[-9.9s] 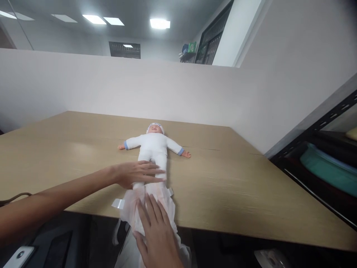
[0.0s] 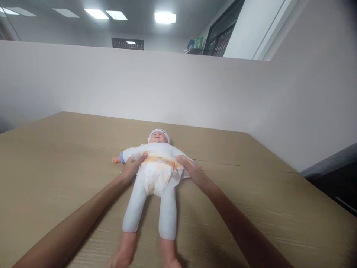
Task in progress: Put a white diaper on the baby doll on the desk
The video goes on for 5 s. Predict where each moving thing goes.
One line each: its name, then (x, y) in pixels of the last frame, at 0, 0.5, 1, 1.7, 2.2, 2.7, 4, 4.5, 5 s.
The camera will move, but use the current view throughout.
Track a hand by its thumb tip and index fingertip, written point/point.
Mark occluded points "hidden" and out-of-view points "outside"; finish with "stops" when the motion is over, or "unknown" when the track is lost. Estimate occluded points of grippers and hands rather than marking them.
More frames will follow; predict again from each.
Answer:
left hand: (147, 154)/(149, 155) (145, 154)/(148, 153) (145, 154)/(148, 154) (146, 154)/(142, 154) (178, 173)/(177, 167) (174, 175)/(174, 168) (173, 172)/(172, 163) (171, 175)/(173, 163) (173, 175)/(172, 148)
right hand: (174, 159)/(171, 163) (185, 163)/(183, 162) unknown

